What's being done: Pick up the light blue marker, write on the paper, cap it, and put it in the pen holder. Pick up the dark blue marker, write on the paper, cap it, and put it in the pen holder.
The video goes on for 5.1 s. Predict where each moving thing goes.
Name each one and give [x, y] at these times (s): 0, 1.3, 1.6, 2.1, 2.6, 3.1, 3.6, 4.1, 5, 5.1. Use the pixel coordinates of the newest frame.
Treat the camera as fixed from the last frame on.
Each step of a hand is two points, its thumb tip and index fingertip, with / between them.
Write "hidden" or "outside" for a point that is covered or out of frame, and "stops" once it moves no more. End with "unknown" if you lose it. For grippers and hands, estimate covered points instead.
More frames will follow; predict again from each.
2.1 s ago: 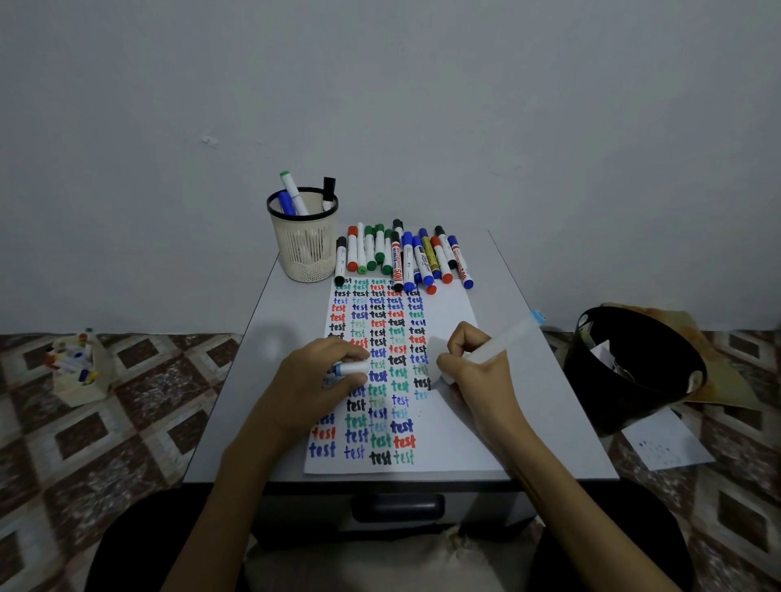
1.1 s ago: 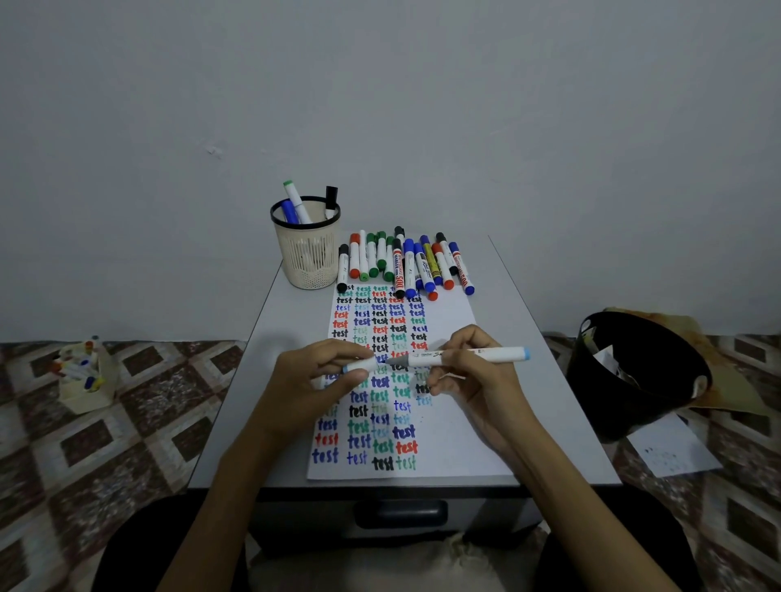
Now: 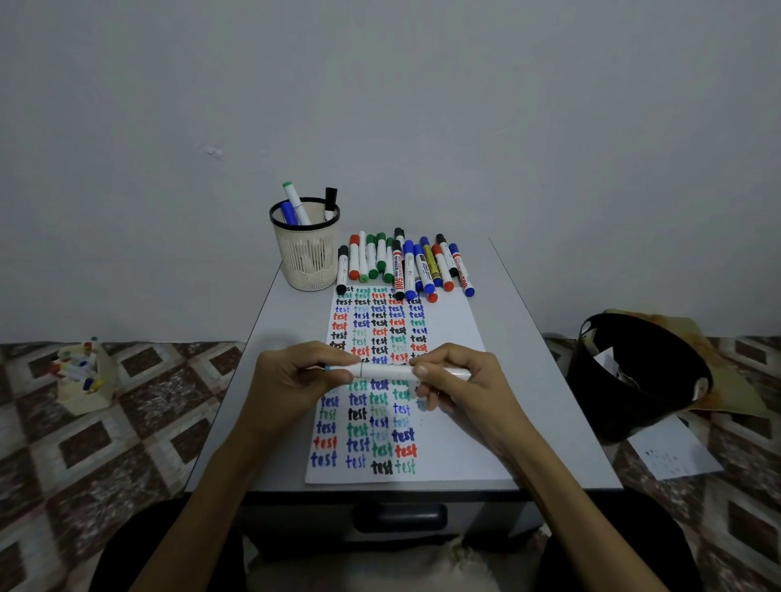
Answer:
light blue marker: [403, 371] [321, 179] [317, 202] stops
dark blue whiteboard 500 marker: [461, 269] [461, 269] [461, 269] [477, 261] [396, 346] [402, 354] [415, 346] [486, 368] [477, 371] [475, 371]
white and light blue marker cap: [345, 369] [319, 154] [316, 188] stops
dark blue marker cap: [454, 249] [454, 249] [454, 249] [458, 255] [347, 364] [341, 372] [335, 381] [344, 378] stops
left hand: [349, 371]/[353, 356] [340, 354]/[335, 322] [342, 355]/[335, 322] [344, 354]/[335, 325] [376, 366]/[372, 323] [371, 369]/[379, 365] [369, 368]/[380, 351] [371, 380]/[368, 341] [366, 384]/[364, 363] [364, 384]/[363, 363]
right hand: [420, 369]/[410, 367] [331, 198]/[324, 145] [386, 204]/[381, 171] [490, 265]/[495, 268] [419, 321]/[414, 328] [373, 357]/[373, 360] [389, 344]/[394, 344] [422, 370]/[442, 370] [423, 387]/[443, 391] [423, 390]/[442, 393]

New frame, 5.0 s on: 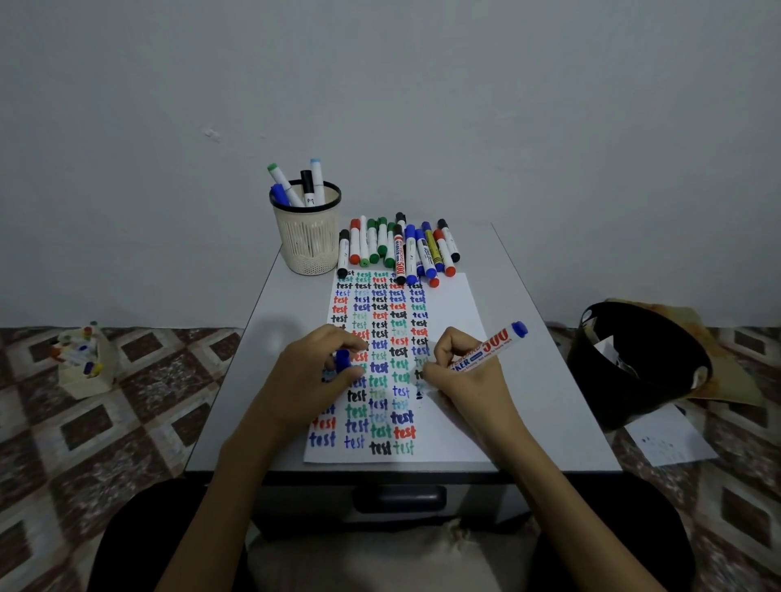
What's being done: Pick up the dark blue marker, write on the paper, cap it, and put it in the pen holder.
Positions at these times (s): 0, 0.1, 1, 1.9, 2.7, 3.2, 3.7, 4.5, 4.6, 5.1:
dark blue whiteboard 500 marker: [478, 354] [477, 354] [487, 353] [486, 348] [460, 356] [414, 362] [389, 364] [365, 318] [366, 265] [320, 153]
dark blue marker cap: [342, 359] [341, 359] [342, 358] [344, 358] [352, 358] [353, 366] [339, 357] [329, 322] [332, 263] [317, 127]
left hand: [366, 367]/[365, 346] [365, 367]/[363, 346] [364, 366]/[363, 347] [348, 367]/[365, 351] [369, 368]/[368, 345] [373, 377]/[377, 350] [357, 359]/[358, 340] [349, 336]/[326, 286] [345, 333]/[318, 284] [348, 340]/[340, 306]
right hand: [423, 370]/[444, 374] [424, 374]/[443, 376] [435, 370]/[453, 375] [437, 372]/[454, 377] [442, 354]/[448, 350] [416, 366]/[413, 356] [407, 363]/[397, 354] [356, 314]/[354, 304] [358, 266]/[358, 258] [330, 156]/[320, 109]

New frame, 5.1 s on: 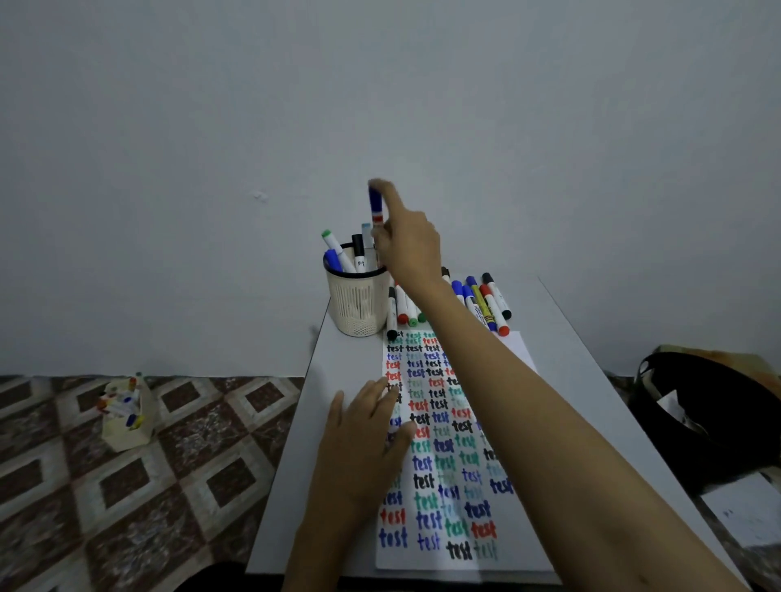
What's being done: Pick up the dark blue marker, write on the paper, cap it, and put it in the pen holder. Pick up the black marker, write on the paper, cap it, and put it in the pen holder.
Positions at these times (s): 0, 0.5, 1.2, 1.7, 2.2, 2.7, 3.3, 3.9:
dark blue whiteboard 500 marker: [378, 223] [377, 256] stops
black whiteboard marker: [497, 295] [508, 296] [533, 297] [470, 419] [465, 416] [465, 421] [584, 455] [564, 462]
dark blue marker cap: [376, 199] [376, 244] stops
black marker cap: [487, 278] [487, 286] [487, 302] [423, 452] [411, 451] [399, 450] [423, 444] [409, 450]
left hand: [410, 416]/[396, 374] [414, 415]/[397, 375] [418, 415]/[397, 372] [453, 447]/[456, 434] [443, 439]/[449, 424] [441, 436]/[442, 410] [436, 446]/[447, 390] [440, 451]/[446, 417]
right hand: [385, 223]/[377, 180] [485, 284]/[487, 265] [578, 285]/[580, 285] [451, 421]/[444, 412] [445, 415]/[441, 414] [450, 424]/[443, 412] [506, 449]/[525, 454] [503, 479]/[531, 479]

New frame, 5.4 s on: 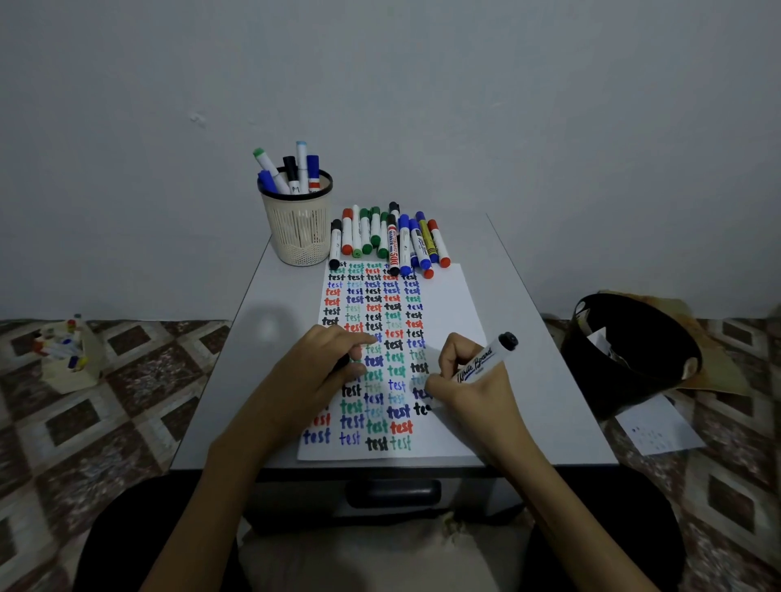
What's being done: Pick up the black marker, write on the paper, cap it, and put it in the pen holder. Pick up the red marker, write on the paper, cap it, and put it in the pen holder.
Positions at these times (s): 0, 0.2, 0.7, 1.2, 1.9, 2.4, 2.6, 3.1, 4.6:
black whiteboard marker: [476, 365] [480, 364] [478, 364] [467, 348] [406, 359] [382, 357] [379, 343] [360, 229] [316, 182]
red whiteboard marker: [438, 243] [438, 243] [438, 243] [438, 243] [438, 243] [438, 243] [438, 243] [438, 243] [459, 230]
black marker cap: [340, 363] [341, 362] [339, 357] [353, 346] [352, 353] [336, 346] [334, 337] [340, 210] [316, 179]
left hand: [365, 357]/[378, 336] [366, 357]/[379, 335] [363, 348]/[379, 324] [358, 348]/[371, 312] [356, 361]/[364, 337] [340, 343]/[348, 329] [338, 337]/[343, 320] [328, 324]/[308, 285] [336, 337]/[326, 304]
right hand: [423, 381]/[453, 384] [425, 380]/[453, 384] [430, 382]/[455, 383] [441, 353]/[435, 340] [412, 364]/[406, 350] [381, 350]/[377, 364] [380, 342]/[374, 345] [345, 224]/[344, 213] [466, 229]/[469, 222]

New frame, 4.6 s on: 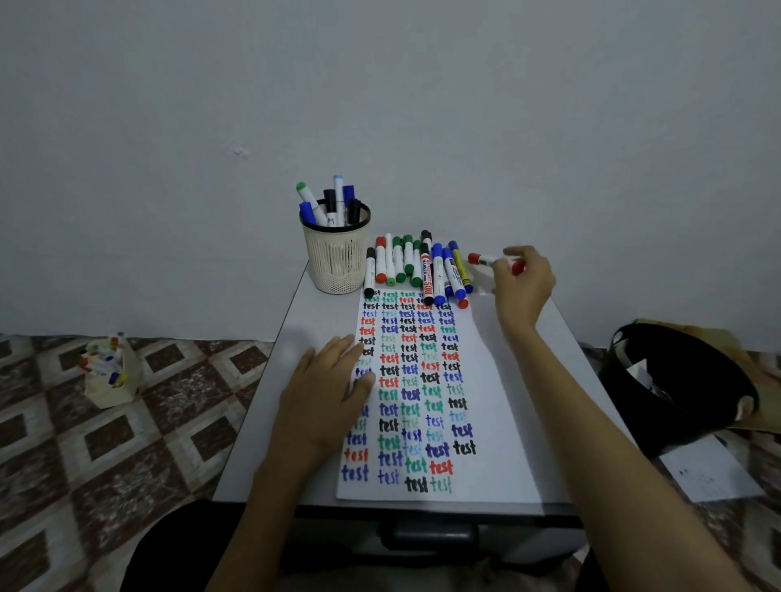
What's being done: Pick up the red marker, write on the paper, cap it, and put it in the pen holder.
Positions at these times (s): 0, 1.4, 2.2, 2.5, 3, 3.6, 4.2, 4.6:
red whiteboard marker: [495, 261] [415, 369] [542, 426] [539, 431] [530, 432] [534, 433] [538, 431] [540, 430]
red marker cap: [476, 259] [362, 399] [378, 403] stops
left hand: [373, 369]/[361, 334] [394, 379]/[405, 375] [399, 405]/[407, 384] [395, 409]/[405, 391] [395, 408]/[405, 390] [394, 411]/[404, 392] [385, 416]/[404, 394] [378, 411]/[405, 393]
right hand: [501, 259]/[504, 252] [392, 367]/[391, 375] [464, 413]/[489, 423] [472, 425]/[497, 435] [468, 429]/[497, 438] [473, 433]/[499, 442] [476, 431]/[503, 444] [480, 430]/[503, 443]

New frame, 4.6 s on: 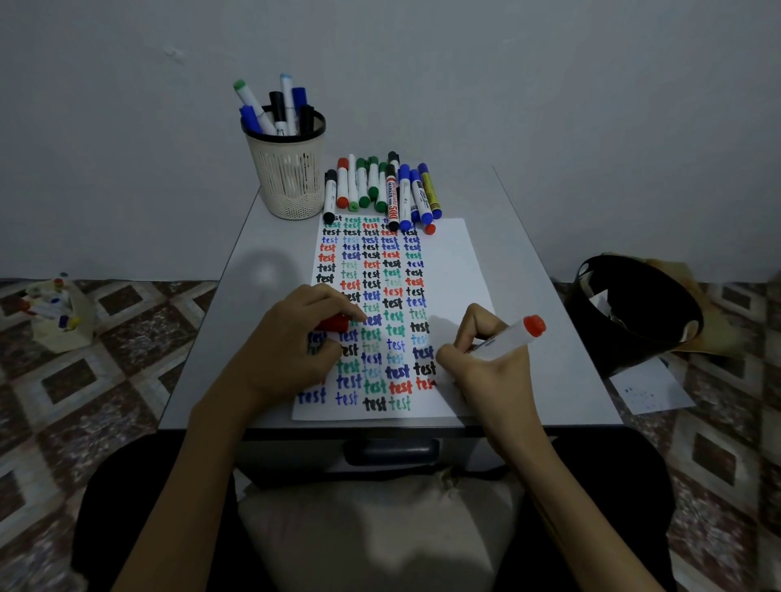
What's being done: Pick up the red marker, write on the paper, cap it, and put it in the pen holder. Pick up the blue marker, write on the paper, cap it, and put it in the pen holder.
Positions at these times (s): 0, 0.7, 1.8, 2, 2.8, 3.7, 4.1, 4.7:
red whiteboard marker: [498, 344] [514, 339] [398, 321] [387, 321] [357, 274] [286, 114] [291, 118] [291, 118]
blue marker with white barrel: [421, 197] [421, 197] [421, 197] [421, 197] [421, 197] [421, 197] [421, 197] [390, 249]
red marker cap: [334, 323] [337, 320] [338, 319] [333, 317] [325, 275] [286, 113] stops
left hand: [336, 336]/[365, 318] [343, 326]/[360, 312] [342, 327]/[355, 305] [343, 325]/[354, 303] [335, 292]/[324, 247] [329, 299]/[326, 260] [330, 302]/[325, 261] [344, 289]/[314, 230]
right hand: [441, 350]/[463, 361] [453, 316]/[485, 333] [404, 326]/[399, 308] [391, 326]/[383, 313] [348, 275]/[344, 261] [297, 117]/[294, 108] [417, 183]/[431, 186] [397, 241]/[401, 233]

